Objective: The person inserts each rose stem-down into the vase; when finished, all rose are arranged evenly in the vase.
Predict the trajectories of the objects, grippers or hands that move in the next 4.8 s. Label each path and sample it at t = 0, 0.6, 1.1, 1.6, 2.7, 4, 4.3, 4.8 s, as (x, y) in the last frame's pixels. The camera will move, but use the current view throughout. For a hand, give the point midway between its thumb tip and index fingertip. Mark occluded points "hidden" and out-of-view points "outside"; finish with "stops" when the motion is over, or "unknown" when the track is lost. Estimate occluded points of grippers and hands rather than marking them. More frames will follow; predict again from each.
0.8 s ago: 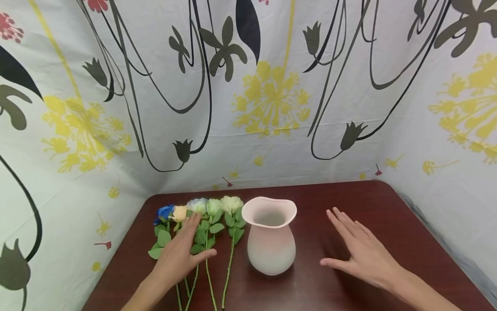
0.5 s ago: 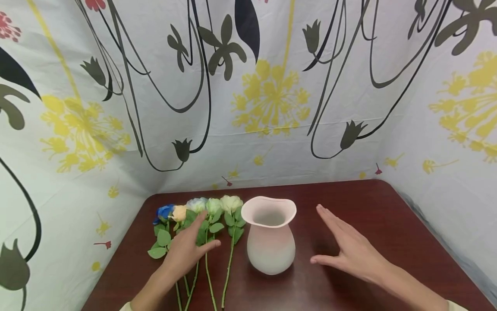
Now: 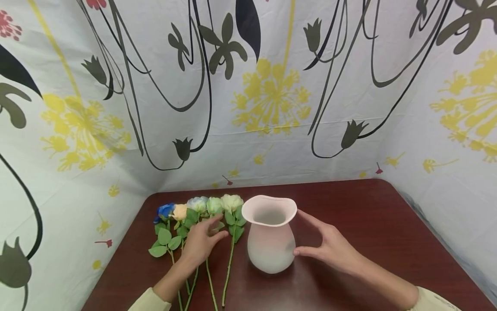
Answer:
cream white rose: (231, 203) (231, 203) (232, 204) (234, 203) (231, 158) (197, 71) (205, 75) (235, 106)
left hand: (230, 223) (238, 232) (241, 237) (239, 236) (225, 206) (220, 143) (228, 145) (246, 164)
right hand: (299, 229) (286, 229) (284, 231) stops

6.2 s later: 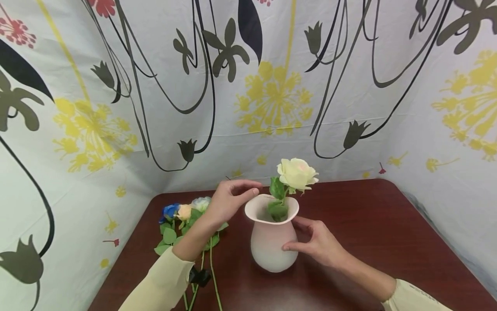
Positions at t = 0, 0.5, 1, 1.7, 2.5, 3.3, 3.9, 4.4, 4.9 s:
pale green rose: (220, 207) (220, 207) (220, 207) (220, 207) (220, 207) (220, 207) (224, 202) (228, 192) (221, 173)
left hand: (265, 189) (237, 186) (221, 194) (213, 216) (217, 226) (218, 230) (219, 227) (221, 218) (216, 204)

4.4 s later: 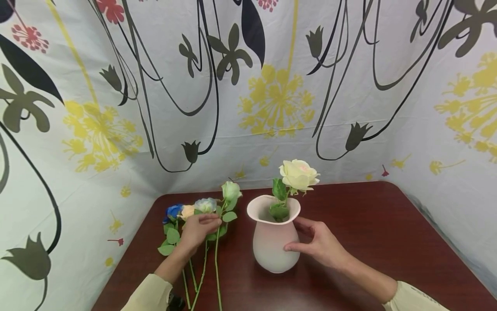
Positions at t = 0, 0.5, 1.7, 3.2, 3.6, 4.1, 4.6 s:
pale green rose: (231, 192) (224, 173) (198, 115) (193, 89) (221, 108) (243, 127) (260, 135)
left hand: (224, 218) (219, 204) (201, 162) (209, 141) (231, 155) (251, 171) (262, 181)

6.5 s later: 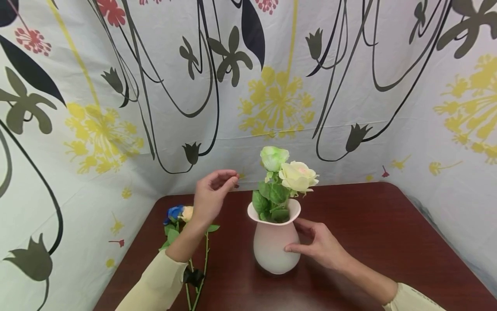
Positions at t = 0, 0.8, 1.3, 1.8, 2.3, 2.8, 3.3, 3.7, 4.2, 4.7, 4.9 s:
pale blue-white rose: (208, 207) (208, 207) (208, 207) (208, 207) (208, 207) (208, 207) (208, 208) (209, 209) (215, 207) (223, 202) (225, 198)
left hand: (242, 176) (212, 185) (208, 201) (209, 216) (211, 225) (213, 229) (214, 232) (214, 231) (216, 228) (220, 223) (220, 220)

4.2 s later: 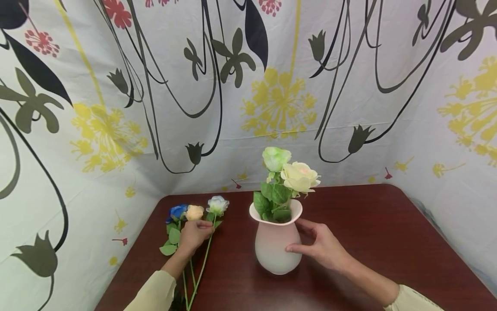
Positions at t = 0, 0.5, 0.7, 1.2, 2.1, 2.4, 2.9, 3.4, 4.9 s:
pale blue-white rose: (217, 206) (225, 199) (226, 195) (225, 181) (208, 136) (196, 120) (174, 106) (153, 111) (238, 139)
left hand: (218, 228) (222, 223) (222, 220) (222, 209) (212, 177) (208, 164) (203, 148) (198, 143) (253, 183)

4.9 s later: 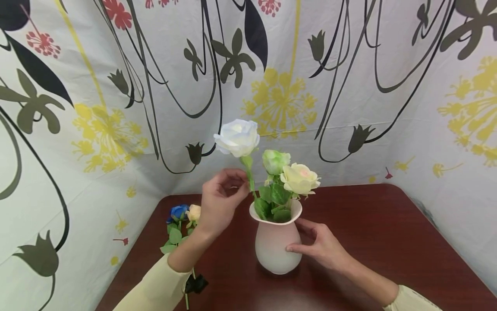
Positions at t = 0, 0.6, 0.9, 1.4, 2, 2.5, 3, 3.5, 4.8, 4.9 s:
pale blue-white rose: (238, 139) (293, 173) (309, 181) (316, 186) (316, 185) (310, 182) stops
left hand: (253, 182) (282, 202) (290, 207) (296, 212) (297, 213) (291, 206) (261, 185) (229, 177) (195, 211) (195, 212)

